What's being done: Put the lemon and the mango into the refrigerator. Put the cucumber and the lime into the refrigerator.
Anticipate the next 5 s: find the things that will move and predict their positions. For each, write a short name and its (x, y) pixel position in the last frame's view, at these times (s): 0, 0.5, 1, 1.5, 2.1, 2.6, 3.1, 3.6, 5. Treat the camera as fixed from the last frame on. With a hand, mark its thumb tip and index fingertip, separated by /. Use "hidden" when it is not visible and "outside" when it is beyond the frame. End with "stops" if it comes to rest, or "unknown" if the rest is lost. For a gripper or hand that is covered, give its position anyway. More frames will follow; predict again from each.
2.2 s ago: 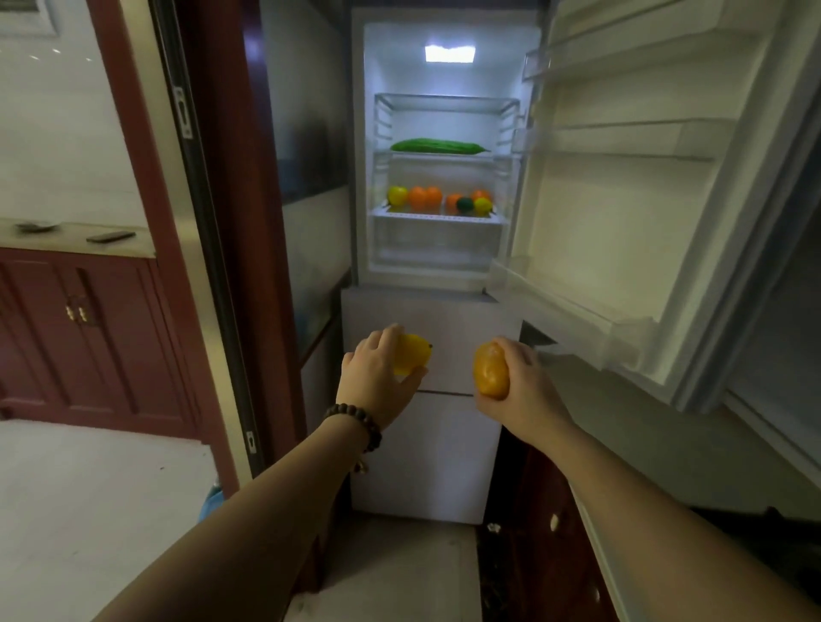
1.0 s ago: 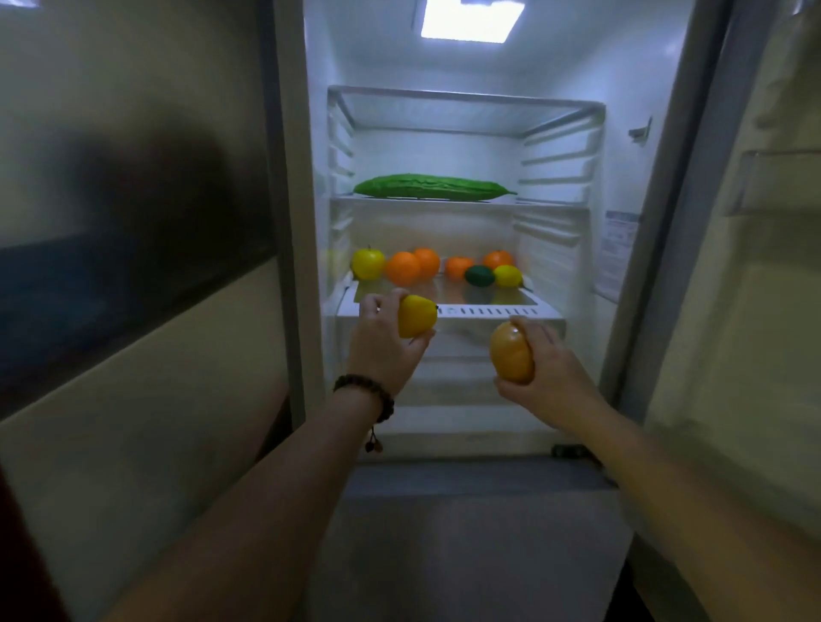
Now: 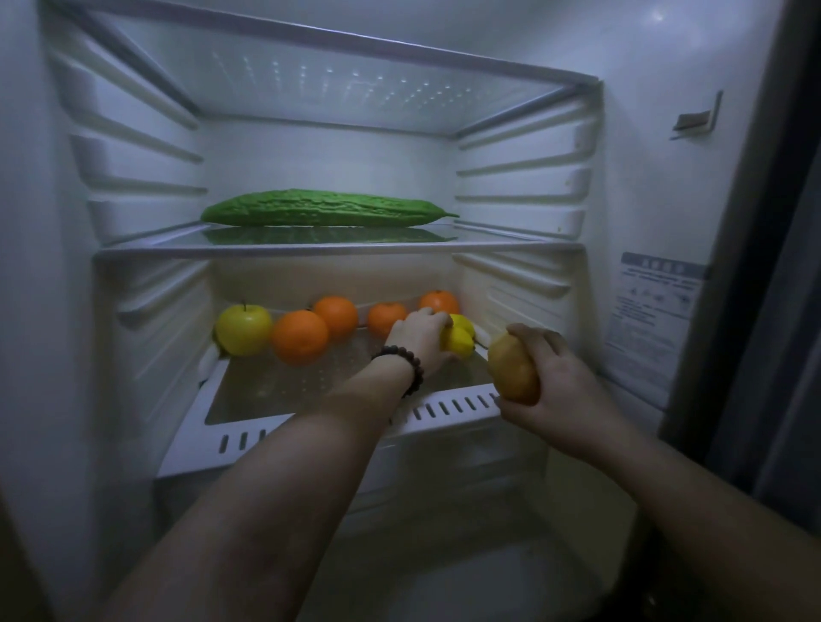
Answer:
yellow-brown mango: (514, 368) (525, 324) (544, 187) (457, 198) (444, 206) (457, 206) (457, 206) (457, 206) hidden
left hand: (457, 350)/(450, 321) (452, 325)/(438, 290) (442, 253)/(426, 199) (421, 271)/(397, 247) (417, 271)/(397, 247) (425, 275)/(403, 230) (408, 337)/(368, 261) outside unknown
right hand: (492, 397)/(508, 317) (494, 359)/(523, 268) (501, 213)/(530, 151) (450, 223)/(448, 179) (453, 225)/(439, 174) (430, 183)/(434, 144) (447, 277)/(452, 230) outside unknown

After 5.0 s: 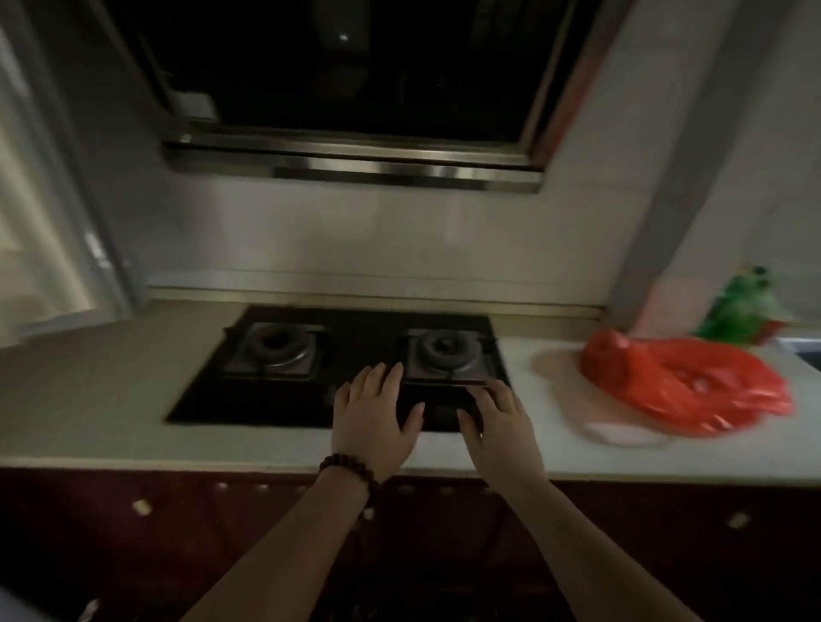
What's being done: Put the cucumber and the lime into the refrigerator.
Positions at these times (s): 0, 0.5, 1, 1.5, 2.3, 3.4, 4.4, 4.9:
red plastic bag: (686, 382) (686, 382) (686, 382) (686, 382) (670, 394) (664, 389) (662, 402) (660, 388)
left hand: (421, 396)/(398, 356) (653, 422)/(629, 381) (667, 361)/(646, 336) (649, 344)/(625, 325) (621, 343)/(612, 338) (623, 340)/(593, 334) (638, 389)/(595, 350) (638, 352)/(615, 344)
right hand: (460, 411)/(471, 383) (696, 457)/(707, 433) (700, 382)/(708, 370) (677, 353)/(678, 339) (639, 345)/(622, 335) (619, 333)/(606, 335) (619, 338)/(606, 347) (641, 341)/(625, 331)

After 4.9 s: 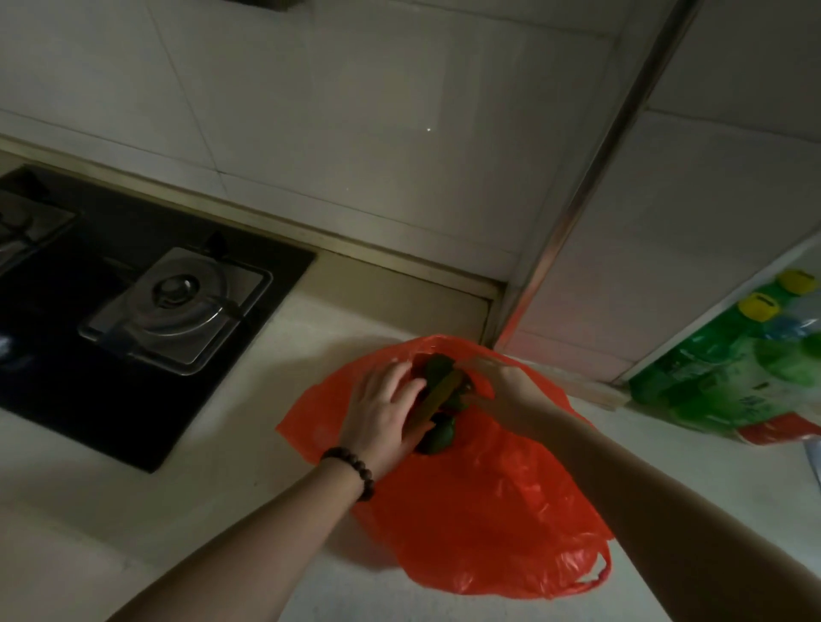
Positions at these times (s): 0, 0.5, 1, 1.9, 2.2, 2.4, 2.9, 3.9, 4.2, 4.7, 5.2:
small pale green cucumber: (434, 400) (423, 384) (423, 335) outside hidden hidden hidden hidden hidden hidden hidden
dark green lime: (436, 436) (436, 436) (448, 466) outside hidden hidden hidden hidden hidden hidden hidden
left hand: (430, 415)/(418, 381) (424, 395)/(413, 383) (428, 342)/(414, 328) outside unknown
right hand: (464, 391)/(457, 361) (459, 408)/(455, 380) (449, 441)/(428, 407) (42, 397)/(34, 320) outside outside unknown

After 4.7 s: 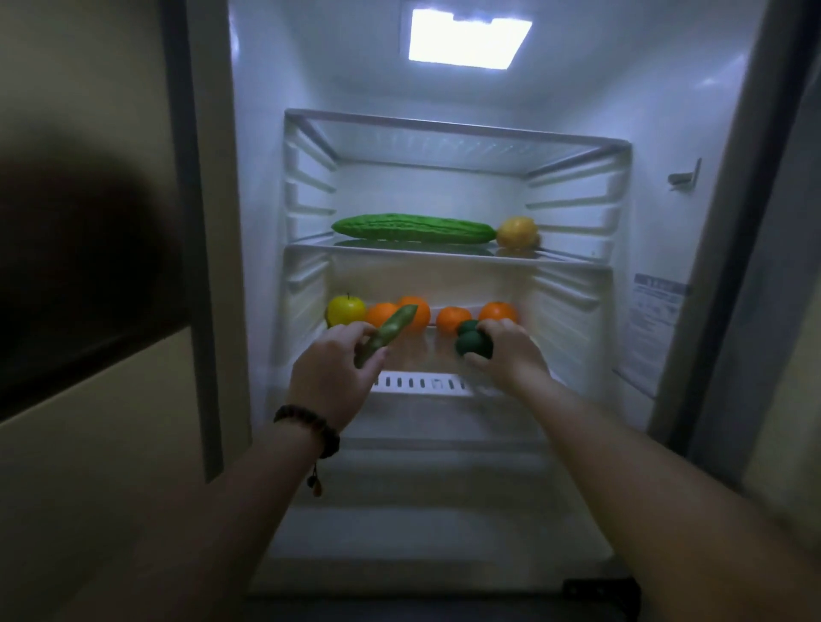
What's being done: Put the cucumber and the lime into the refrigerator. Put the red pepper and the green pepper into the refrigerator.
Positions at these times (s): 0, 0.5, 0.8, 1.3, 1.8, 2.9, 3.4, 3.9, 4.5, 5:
small pale green cucumber: (386, 332) (389, 317) (389, 322) (408, 172) (442, 210) (416, 234) (416, 234) (416, 234) hidden hidden
left hand: (387, 349)/(377, 334) (387, 335)/(379, 320) (387, 339)/(380, 326) (403, 205)/(399, 195) (434, 221)/(432, 215) (434, 196)/(416, 176) (483, 347)/(468, 302) outside/(626, 541) unknown
right hand: (467, 355)/(477, 329) (457, 341)/(461, 329) (453, 343)/(456, 320) (477, 281)/(487, 250) (500, 263)/(499, 259) (495, 266)/(502, 247) (529, 364)/(546, 328) outside unknown

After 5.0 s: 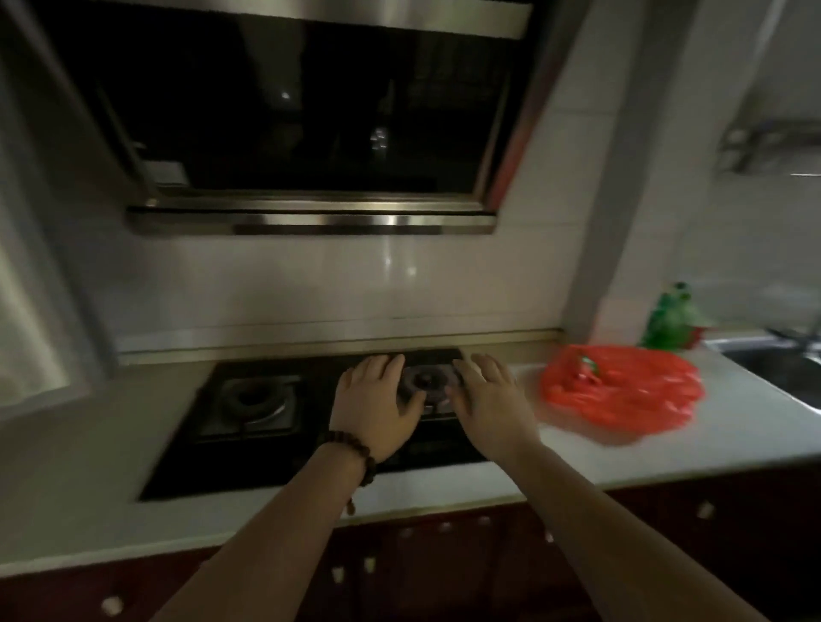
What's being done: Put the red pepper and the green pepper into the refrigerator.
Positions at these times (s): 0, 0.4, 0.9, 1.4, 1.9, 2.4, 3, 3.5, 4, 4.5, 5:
red bell pepper: hidden hidden hidden hidden hidden (563, 382) (565, 360) (567, 317) (527, 354) (487, 595) outside
green bell pepper: (588, 365) (588, 365) (588, 365) (588, 365) (588, 365) (577, 361) (582, 350) (592, 319) (559, 336) (506, 472) (195, 618)
left hand: (424, 386)/(404, 348) (604, 410)/(578, 375) (613, 369)/(592, 348) (597, 351)/(581, 334) (601, 357)/(585, 352) (584, 376)/(549, 365) (593, 356)/(554, 347) (597, 315)/(565, 303) (561, 349)/(527, 342) (528, 547)/(491, 606) outside
right hand: (450, 385)/(457, 359) (641, 420)/(649, 396) (644, 370)/(649, 355) (623, 352)/(624, 340) (590, 352)/(581, 338) (581, 368)/(563, 348) (585, 356)/(569, 337) (593, 325)/(580, 304) (561, 348)/(538, 317) (515, 498)/(458, 432) outside/(121, 562)

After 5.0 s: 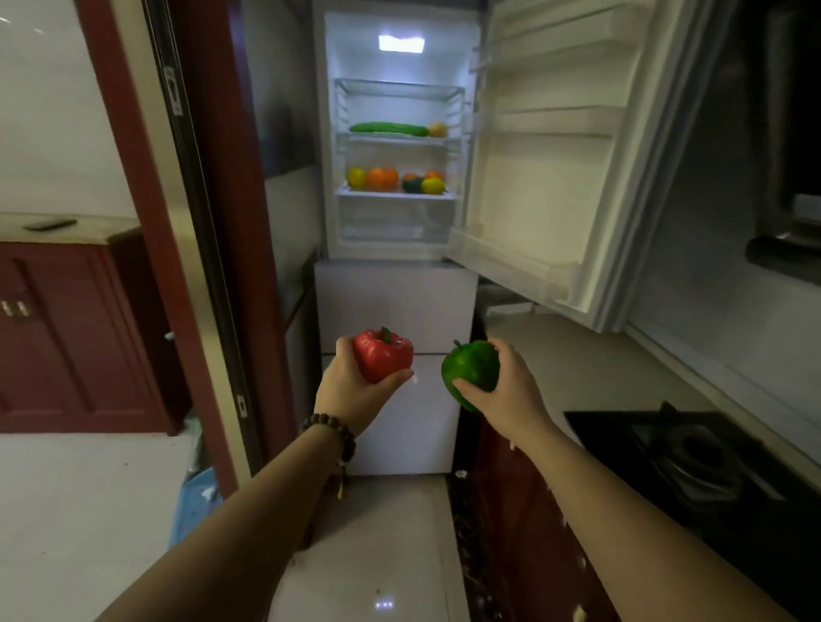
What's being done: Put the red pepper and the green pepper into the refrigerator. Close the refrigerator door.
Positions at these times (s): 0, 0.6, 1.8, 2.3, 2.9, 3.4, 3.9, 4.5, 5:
red bell pepper: (382, 355) (384, 240) (379, 123) (403, 117) (412, 127) stops
green bell pepper: (471, 373) (446, 257) (416, 142) (431, 117) (432, 127) stops
left hand: (412, 371)/(370, 338) (401, 248)/(371, 229) (391, 127)/(373, 116) (409, 118)/(398, 108) (416, 127)/(405, 119) (416, 126)/(405, 115) (406, 120)/(396, 107) (401, 154)/(391, 136) (436, 207)/(420, 188)
right hand: (453, 381)/(484, 338) (434, 259)/(452, 236) (406, 142)/(422, 125) (425, 113)/(439, 104) (428, 122)/(440, 118) (431, 128)/(443, 114) (421, 123)/(431, 110) (419, 158)/(427, 145) (452, 211)/(459, 194)

